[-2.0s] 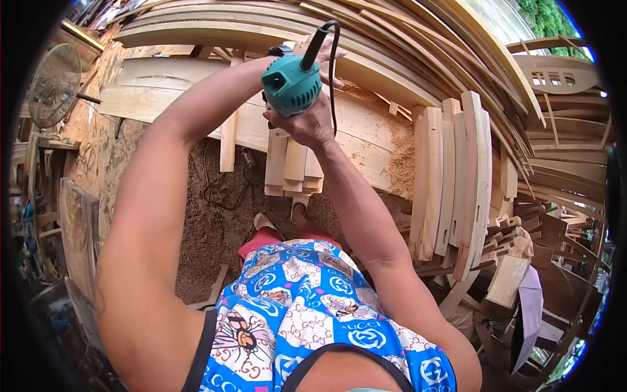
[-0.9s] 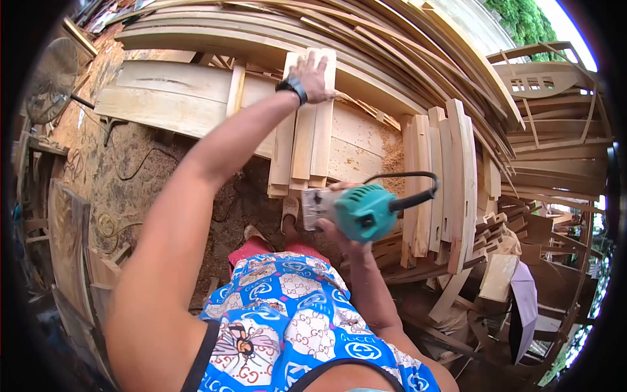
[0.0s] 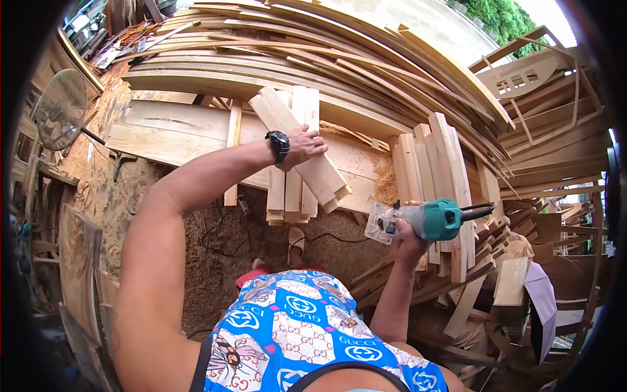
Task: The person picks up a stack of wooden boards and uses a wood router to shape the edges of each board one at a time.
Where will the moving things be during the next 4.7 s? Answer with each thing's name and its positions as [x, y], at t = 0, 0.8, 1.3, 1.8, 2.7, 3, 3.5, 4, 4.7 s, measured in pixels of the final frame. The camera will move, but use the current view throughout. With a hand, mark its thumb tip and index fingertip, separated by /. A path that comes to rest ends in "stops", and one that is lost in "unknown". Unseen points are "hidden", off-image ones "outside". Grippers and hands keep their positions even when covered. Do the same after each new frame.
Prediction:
teal wood router: [425, 220] [404, 200] [395, 199] [409, 195] [401, 183] [394, 181] [365, 192] [351, 188] [340, 150]
short pale wooden board: [308, 149] [305, 149] [318, 149] [318, 149] [321, 153] [312, 154] [310, 145] stops
short pale wooden board: [297, 162] [291, 144] [292, 152] [309, 149] [304, 160] [295, 165] [292, 157] [294, 143] [294, 143]
left hand: [290, 157]/[325, 142] [305, 148]/[276, 125] [291, 110]/[273, 111] [310, 84]/[294, 91] [317, 104]/[297, 87] [316, 105]/[301, 88] [298, 119]/[275, 102] [289, 156]/[285, 139] [291, 164]/[283, 140]
right hand: [398, 218]/[421, 201] [373, 206]/[393, 187] [365, 206]/[384, 185] [381, 200]/[398, 183] [373, 192]/[390, 171] [364, 194]/[381, 168] [335, 199]/[352, 176] [323, 199]/[338, 177] [314, 162]/[323, 151]

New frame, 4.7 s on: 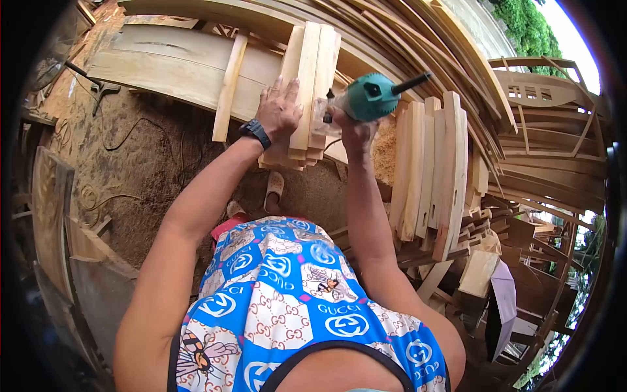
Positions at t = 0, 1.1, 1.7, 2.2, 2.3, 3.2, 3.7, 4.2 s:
teal wood router: [363, 100] [360, 134] [365, 48] [363, 10] [363, 5] [438, 88] [410, 103] [407, 142]
left hand: [299, 104]/[294, 77] [299, 106]/[294, 78] [315, 128]/[295, 77] [313, 131]/[296, 77] [313, 131]/[297, 76] [335, 118]/[345, 87] [339, 110]/[327, 79] [333, 100]/[323, 68]
right hand: [331, 105]/[344, 96] [325, 139]/[342, 126] [336, 52]/[347, 48] [338, 12]/[353, 9] [340, 7]/[355, 3] [412, 79]/[424, 77] [383, 99]/[402, 92] [370, 138]/[393, 126]

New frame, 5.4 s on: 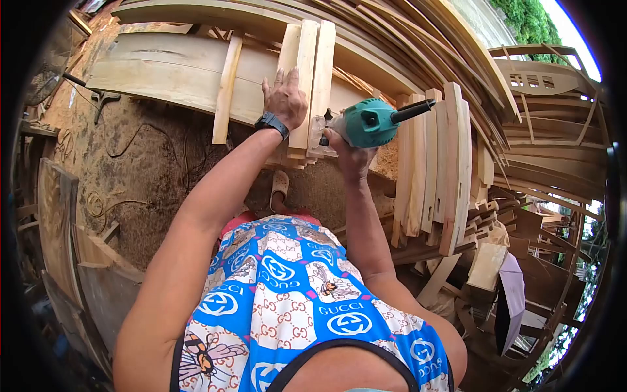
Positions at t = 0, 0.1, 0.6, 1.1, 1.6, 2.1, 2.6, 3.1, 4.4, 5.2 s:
teal wood router: [362, 124] [362, 115] [365, 48] [363, 7] [396, 11] [439, 109] [447, 136] [447, 147] [370, 150] [364, 118]
short pale wooden board: [322, 86] [322, 86] [322, 86] [322, 86] [322, 86] [311, 91] [413, 39] [336, 85] [321, 91] [321, 91]
left hand: [298, 88]/[293, 65] [298, 88]/[294, 65] [300, 90]/[295, 67] [320, 97]/[297, 66] [331, 94]/[311, 60] [338, 36]/[319, 17] [478, 20]/[470, 11] [330, 139]/[344, 151] [310, 88]/[297, 62] [302, 90]/[294, 65]
right hand: [327, 130]/[344, 115] [327, 122]/[343, 107] [333, 54]/[347, 46] [336, 9]/[349, 6] [369, 10]/[383, 6] [413, 101]/[427, 97] [424, 126]/[440, 121] [423, 136]/[441, 133] [334, 152]/[354, 138] [327, 123]/[345, 111]

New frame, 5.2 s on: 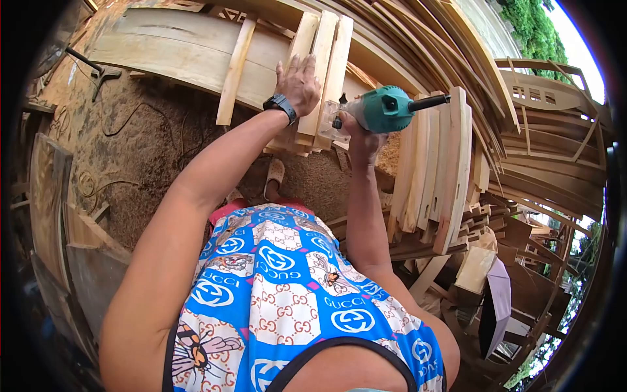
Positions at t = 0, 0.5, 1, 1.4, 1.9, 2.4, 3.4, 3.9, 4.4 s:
teal wood router: [378, 111] [384, 62] [384, 23] outside [430, 53] [441, 91] [438, 111] [421, 109] [420, 102]
short pale wooden board: [335, 78] [335, 78] [335, 78] [335, 78] [335, 69] [335, 68] [253, 64] [249, 68] [249, 68]
left hand: [316, 78]/[310, 52] [315, 78]/[309, 53] [331, 94]/[312, 52] [329, 94]/[312, 51] [341, 99]/[331, 63] [346, 91]/[352, 72] [251, 58]/[249, 48] [335, 66]/[312, 50] [338, 73]/[317, 56]
right hand: [342, 112]/[359, 102] [351, 63]/[367, 54] [354, 25]/[365, 22] outside [407, 47]/[419, 45] [416, 81]/[431, 79] [410, 104]/[429, 97] [392, 105]/[409, 99] [390, 96]/[402, 94]

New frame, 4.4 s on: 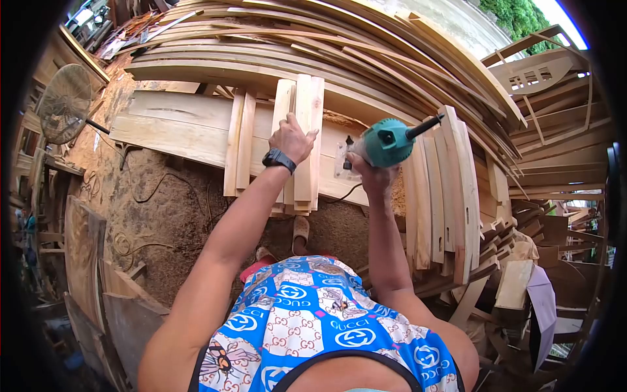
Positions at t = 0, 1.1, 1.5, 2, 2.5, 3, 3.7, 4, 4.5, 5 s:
teal wood router: [382, 144] [301, 43] [302, 49] [300, 85] [300, 115] [299, 119] [303, 182] [333, 215] [375, 208] [347, 200]
left hand: [315, 134]/[293, 122] [310, 178]/[305, 153] [309, 178]/[305, 153] [311, 179]/[289, 149] [270, 145]/[251, 124] [298, 109]/[301, 107] [305, 122]/[310, 106] [314, 130]/[304, 101] [299, 121]/[292, 122] [297, 123]/[290, 105]
right hand: [351, 149]/[362, 143] [281, 59]/[289, 50] [281, 65]/[290, 56] [278, 104]/[285, 95] [276, 136]/[284, 124] [276, 141]/[283, 129] [275, 202]/[286, 182] [297, 227]/[316, 200] [338, 213]/[359, 193] [313, 209]/[330, 190]

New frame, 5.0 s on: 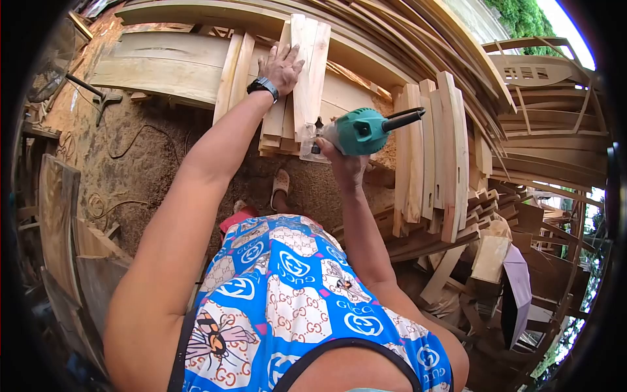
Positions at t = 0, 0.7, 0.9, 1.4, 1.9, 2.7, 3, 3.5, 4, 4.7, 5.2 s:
teal wood router: [355, 133] [351, 120] [350, 116] [346, 120] [339, 76] [334, 28] [330, 6] outside outside outside outside
left hand: [301, 61]/[295, 43] [296, 62]/[294, 43] [295, 62]/[292, 44] [294, 62]/[292, 43] [290, 68]/[292, 52] [314, 133]/[288, 94] [315, 134]/[288, 95] [314, 134]/[288, 95] [312, 130]/[291, 95] stops
right hand: [318, 140]/[337, 122] [314, 122]/[334, 108] [313, 119]/[332, 104] [308, 123]/[328, 108] [306, 84]/[320, 76] [304, 34]/[321, 26] [301, 10]/[316, 6] outside outside outside outside

